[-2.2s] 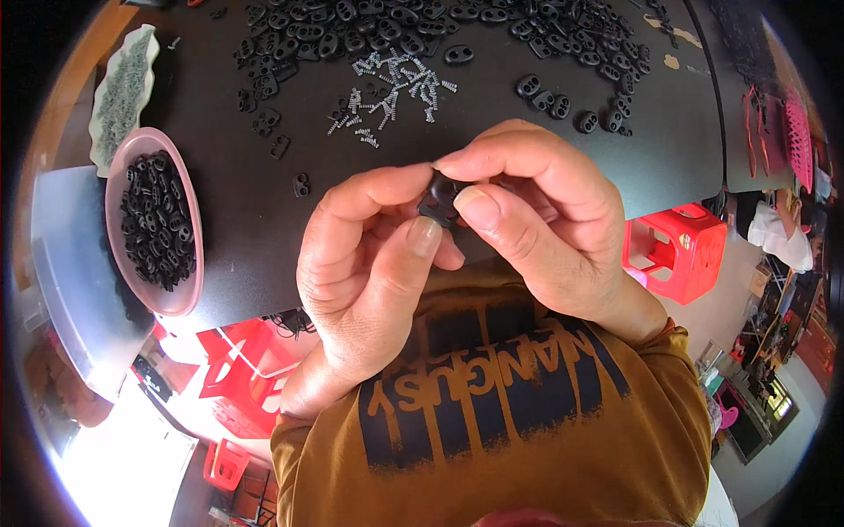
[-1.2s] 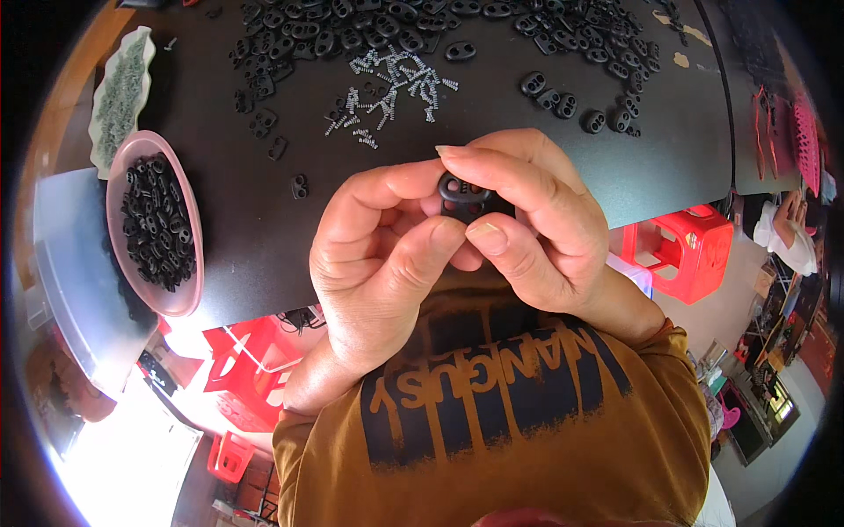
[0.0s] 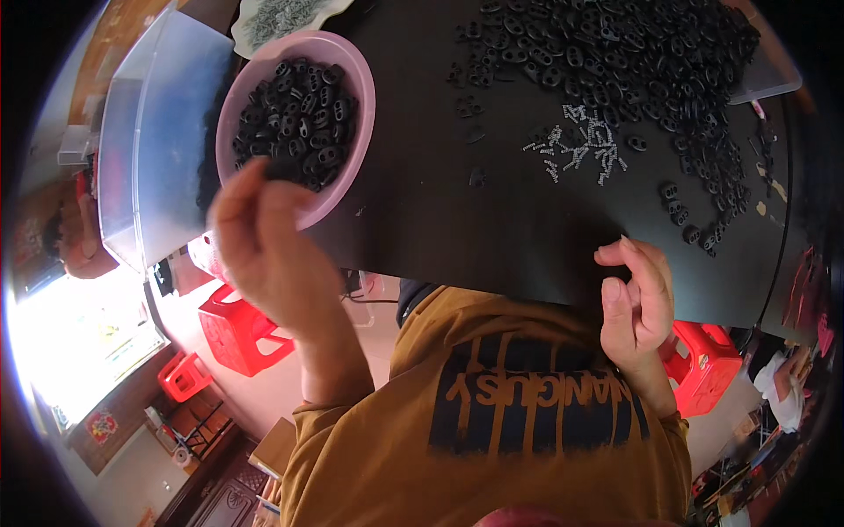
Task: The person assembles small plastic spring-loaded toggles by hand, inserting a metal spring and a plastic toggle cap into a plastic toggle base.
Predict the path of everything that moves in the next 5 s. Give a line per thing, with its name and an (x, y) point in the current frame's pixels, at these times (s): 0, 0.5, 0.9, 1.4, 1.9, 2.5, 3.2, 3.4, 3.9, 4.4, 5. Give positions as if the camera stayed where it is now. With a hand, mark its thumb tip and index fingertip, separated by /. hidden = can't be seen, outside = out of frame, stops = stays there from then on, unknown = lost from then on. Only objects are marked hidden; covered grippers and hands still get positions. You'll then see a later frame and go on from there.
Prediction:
black plastic toggle cap: (477, 177) (477, 177) (477, 177) (477, 177) (477, 177) (477, 177) (477, 177) (477, 177) (477, 177) (477, 177) (526, 209)
small metal spring: hidden hidden hidden (618, 176) (617, 215) (599, 218) (574, 231) (592, 262) (592, 266) (585, 258) (582, 263)
small metal spring: hidden hidden hidden (631, 180) (634, 218) (616, 219) (608, 190) (622, 196) stops
left hand: (289, 189)/(254, 164) (512, 184)/(530, 167) (595, 159)/(608, 153) (602, 175)/(619, 173) (587, 216)/(607, 211) (580, 219)/(597, 206) (552, 232)/(565, 226) (569, 258)/(581, 255) (560, 263)/(578, 261) (458, 192)/(443, 173) (471, 190)/(458, 180)
right hand: (603, 280)/(617, 243) (557, 289)/(565, 267) (555, 305)/(563, 278) (616, 259)/(615, 234) (634, 231)/(621, 219) (605, 235)/(609, 219) (601, 206)/(617, 207) (604, 258)/(611, 249) (594, 279)/(590, 265) (590, 262)/(594, 254) (589, 269)/(594, 264)

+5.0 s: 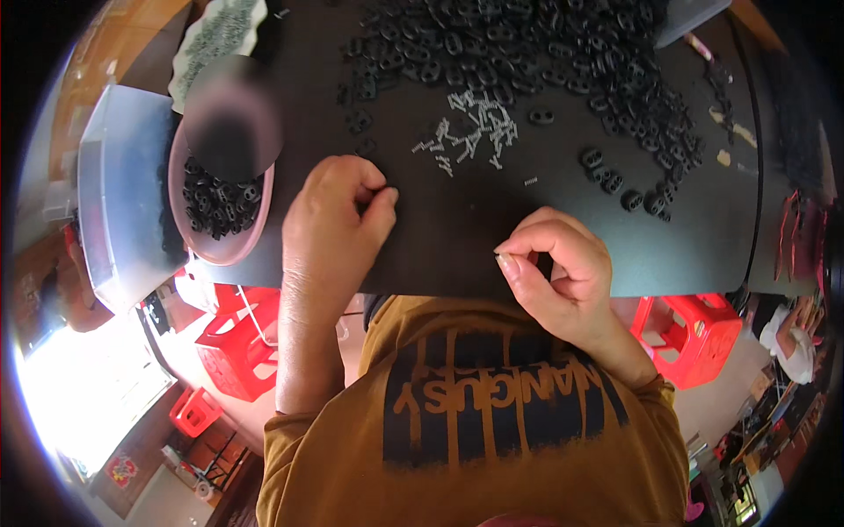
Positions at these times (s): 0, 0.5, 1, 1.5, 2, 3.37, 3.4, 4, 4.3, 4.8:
black plastic toggle cap: (417, 209) (460, 238) (490, 264) (484, 259) (486, 255) (431, 225) (433, 225) (437, 225) (438, 224) (435, 253)
black oval toggle base: (591, 158) (591, 158) (591, 158) (591, 158) (591, 158) (591, 158) (591, 158) (601, 147) (615, 136) (503, 216)
small metal spring: (497, 254) (516, 238) (504, 263) (502, 253) (497, 252) (441, 223) (444, 223) (454, 222) (452, 220) (457, 250)
left hand: (385, 198)/(370, 191) (453, 255)/(455, 216) (478, 275)/(487, 243) (473, 265)/(479, 236) (472, 262)/(482, 240) (421, 229)/(421, 207) (423, 230)/(423, 208) (434, 231)/(436, 211) (435, 230)/(435, 206) (430, 259)/(427, 230)
right hand: (507, 260)/(510, 253) (534, 237)/(517, 231) (520, 265)/(504, 250) (523, 262)/(506, 243) (506, 268)/(503, 248) (603, 166)/(608, 148) (602, 167)/(606, 148) (601, 155)/(601, 139) (615, 148)/(618, 131) (533, 209)/(504, 193)

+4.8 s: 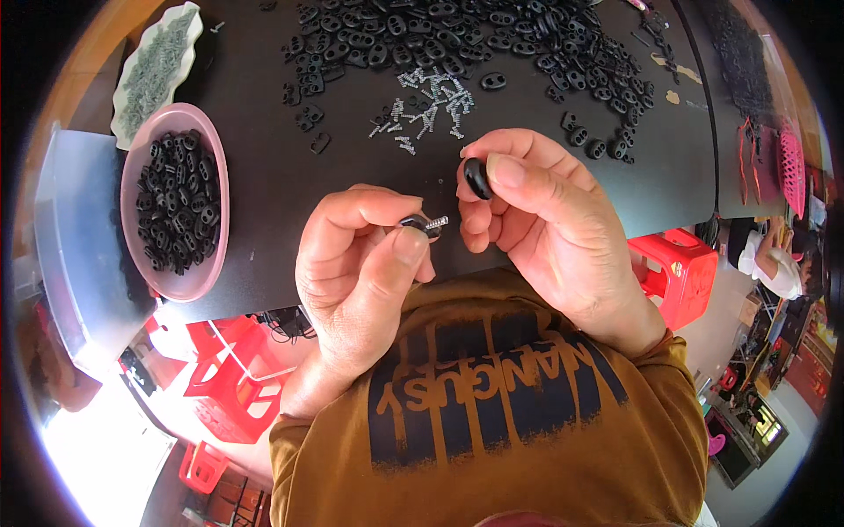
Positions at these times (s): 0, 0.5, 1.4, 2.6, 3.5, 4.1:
black plastic toggle cap: (418, 225) (409, 220) (410, 217) (430, 230) (441, 227) (444, 231)
black oval toggle base: (477, 178) (443, 189) (431, 201) (437, 211) (441, 206) (443, 214)
small metal spring: (437, 223) (428, 216) (424, 216) hidden (441, 205) (443, 212)
left hand: (410, 239)/(401, 208) (400, 230)/(395, 205) (401, 232)/(394, 207) (426, 247)/(392, 187) (425, 245)/(412, 175) (431, 252)/(413, 185)
right hand: (508, 163)/(473, 155) (477, 179)/(449, 161) (455, 216)/(451, 181) (464, 224)/(440, 193) (462, 248)/(438, 182) (457, 245)/(439, 191)

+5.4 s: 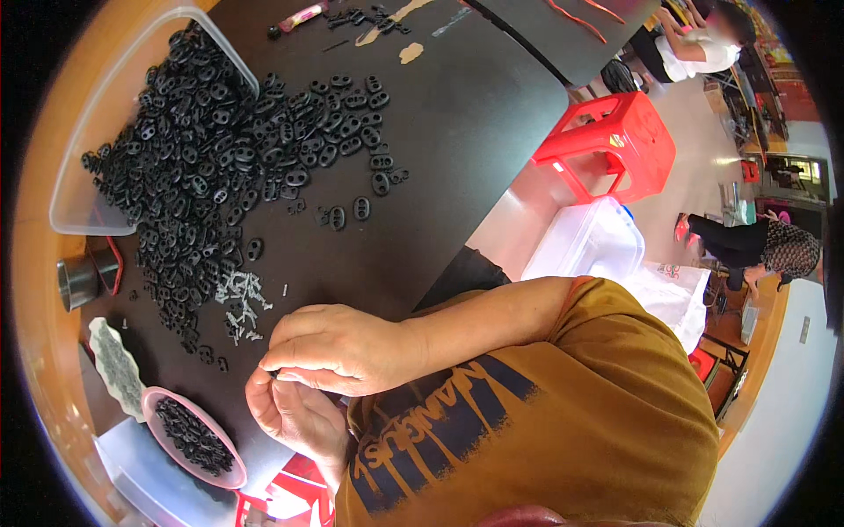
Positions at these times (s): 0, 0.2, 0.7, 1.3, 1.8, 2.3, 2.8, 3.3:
small metal spring: (285, 290) (285, 290) (285, 290) (285, 290) (294, 321) (305, 353) (329, 361) hidden
left hand: (278, 388)/(262, 365) (274, 394)/(260, 372) (186, 498)/(161, 452) (284, 316)/(272, 304) (289, 310)/(283, 313) (307, 358)/(300, 359) (320, 360)/(310, 360) (297, 239)/(296, 215)
right hand: (294, 381)/(267, 368) (293, 391)/(261, 375) (320, 393)/(297, 386) (345, 421)/(331, 409) (344, 398)/(327, 396) (320, 361)/(313, 360) (344, 360)/(340, 365) (421, 229)/(432, 221)

